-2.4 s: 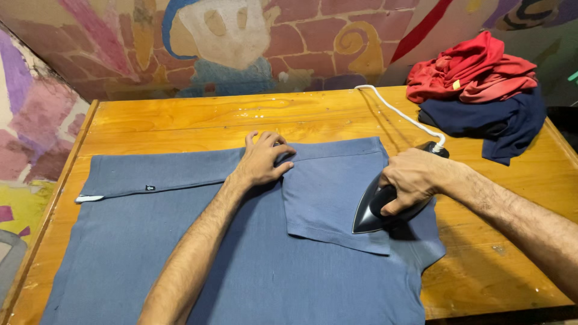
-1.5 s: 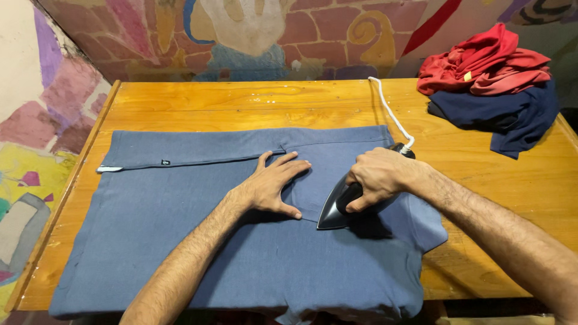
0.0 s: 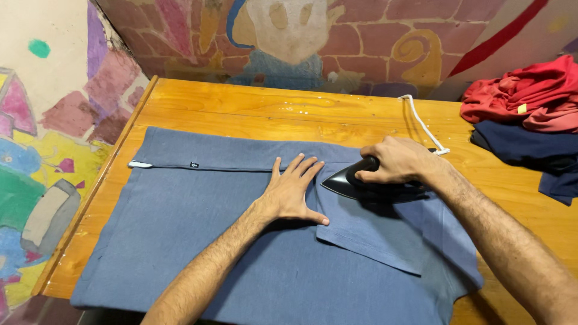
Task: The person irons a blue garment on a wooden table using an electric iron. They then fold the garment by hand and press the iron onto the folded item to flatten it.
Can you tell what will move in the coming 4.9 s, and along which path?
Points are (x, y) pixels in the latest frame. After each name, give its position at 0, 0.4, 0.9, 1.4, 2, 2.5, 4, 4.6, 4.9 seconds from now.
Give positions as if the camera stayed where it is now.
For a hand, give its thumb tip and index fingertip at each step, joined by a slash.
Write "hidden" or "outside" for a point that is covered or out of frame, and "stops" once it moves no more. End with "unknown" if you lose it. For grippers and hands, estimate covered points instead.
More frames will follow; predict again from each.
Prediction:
black electric iron: (376, 184) (378, 180) (379, 165) (360, 159) (385, 164) (417, 165) (316, 153) (319, 152) (345, 150)
left hand: (326, 226)/(318, 164) (324, 228)/(318, 169) (323, 227)/(321, 172) (324, 230)/(321, 173) (322, 231)/(322, 174) (321, 230)/(324, 174) (280, 177)/(258, 134) (273, 174)/(254, 140) (274, 173)/(254, 138)
right hand: (360, 176)/(370, 163) (361, 169)/(372, 152) (364, 151)/(380, 143) (342, 147)/(355, 134) (363, 145)/(381, 133) (398, 146)/(415, 136) (296, 143)/(315, 133) (295, 138)/(309, 125) (322, 134)/(339, 125)

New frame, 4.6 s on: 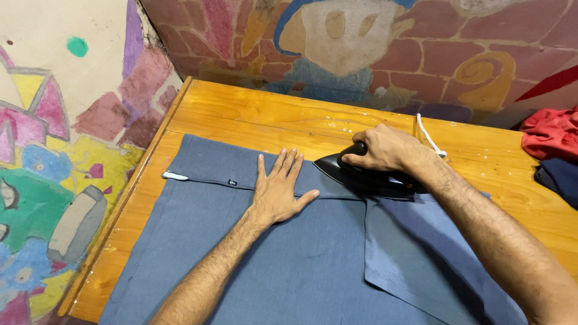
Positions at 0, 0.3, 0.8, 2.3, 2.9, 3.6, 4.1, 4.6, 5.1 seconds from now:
black electric iron: (368, 176) (395, 176) (371, 163) (346, 188) (284, 175) (258, 154) (230, 167) (217, 157) (221, 144)
left hand: (316, 193)/(298, 154) (317, 191)/(298, 153) (278, 180)/(270, 155) (240, 181)/(244, 159) (206, 194)/(205, 182) (202, 198)/(199, 184) (185, 186)/(180, 180) (182, 189)/(175, 187) (183, 188)/(176, 188)
right hand: (346, 159)/(359, 145) (373, 157)/(389, 147) (351, 150)/(365, 138) (338, 192)/(339, 175) (258, 169)/(277, 153) (225, 142)/(245, 125) (199, 161)/(219, 141) (182, 147)/(205, 130) (186, 134)/(210, 118)

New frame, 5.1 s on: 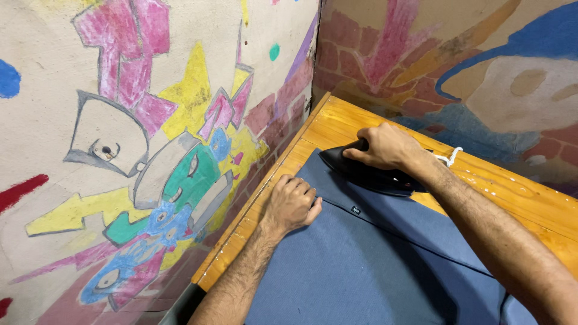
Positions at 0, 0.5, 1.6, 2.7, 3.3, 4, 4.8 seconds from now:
black electric iron: (370, 172) (340, 176) (427, 206) (552, 262) outside outside outside
left hand: (319, 199)/(309, 197) (314, 201)/(304, 201) (322, 201)/(317, 186) (393, 225)/(394, 196) (395, 220)/(397, 193) (575, 305)/(561, 290) outside
right hand: (346, 153)/(365, 145) (319, 161)/(336, 150) (392, 178)/(408, 171) (484, 242)/(502, 232) (560, 263)/(570, 253) outside outside

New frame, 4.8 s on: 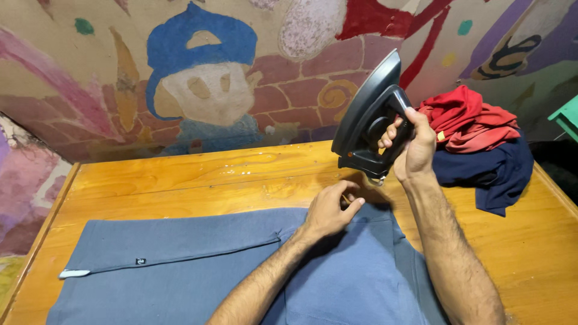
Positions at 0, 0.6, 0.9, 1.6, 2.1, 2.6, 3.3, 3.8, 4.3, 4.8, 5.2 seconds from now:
black electric iron: (370, 117) (412, 112) (405, 116) (393, 131) (388, 130) (382, 127) (372, 138) stops
blue polo shirt: (248, 280) (248, 280) (248, 280) (248, 280) (248, 280) (248, 280) (240, 285) (223, 267) (212, 246) (207, 238) (208, 241)
left hand: (362, 203)/(357, 188) (367, 174)/(367, 166) (356, 174)/(351, 169) (348, 173)/(344, 167) (346, 174)/(347, 166) (317, 189)/(315, 177) (210, 233)/(201, 206) (194, 214)/(186, 187) (185, 194)/(176, 168) (184, 190)/(174, 163) (187, 193)/(175, 171)
right hand: (412, 110)/(400, 125) (392, 132)/(396, 126) (367, 144)/(376, 139) (354, 156)/(365, 147) (352, 155)/(363, 146) (355, 153)/(365, 149) (270, 232)/(274, 198) (253, 213)/(257, 182) (242, 194)/(248, 164) (241, 187)/(247, 158) (243, 189)/(250, 164)

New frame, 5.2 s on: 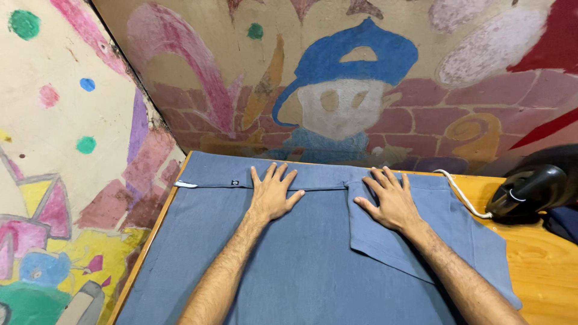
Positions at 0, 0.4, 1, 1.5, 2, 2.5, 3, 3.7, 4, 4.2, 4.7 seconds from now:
blue polo shirt: (312, 244) (309, 250) (309, 250) (309, 250) (305, 257) (302, 256) (303, 250) (301, 238) (293, 230) (291, 228) (298, 236)
left hand: (304, 193)/(294, 170) (328, 232)/(324, 211) outside/(407, 319) outside outside outside outside (440, 272)/(431, 249) (418, 261)/(428, 246) (402, 243)/(414, 239) outside/(433, 272)
right hand: (357, 201)/(366, 178) (375, 222)/(375, 203) (432, 315)/(424, 291) outside outside outside outside outside outside (451, 324)/outside (448, 319)/(457, 312)

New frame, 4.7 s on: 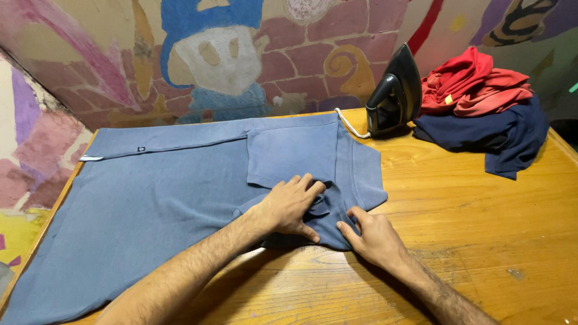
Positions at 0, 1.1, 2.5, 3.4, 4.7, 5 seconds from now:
blue polo shirt: (217, 196) (214, 194) (214, 202) (220, 183) (219, 170) (222, 167)
left hand: (311, 245)/(321, 188) (309, 140)/(306, 132) (259, 162)/(256, 146) (105, 313)/(89, 296) (43, 222)/(51, 216) (56, 201)/(52, 197)
right hand: (339, 225)/(349, 220) (342, 208)/(359, 201) (312, 144)/(318, 133) (153, 289)/(141, 264) (131, 213)/(145, 208) (142, 208)/(157, 205)

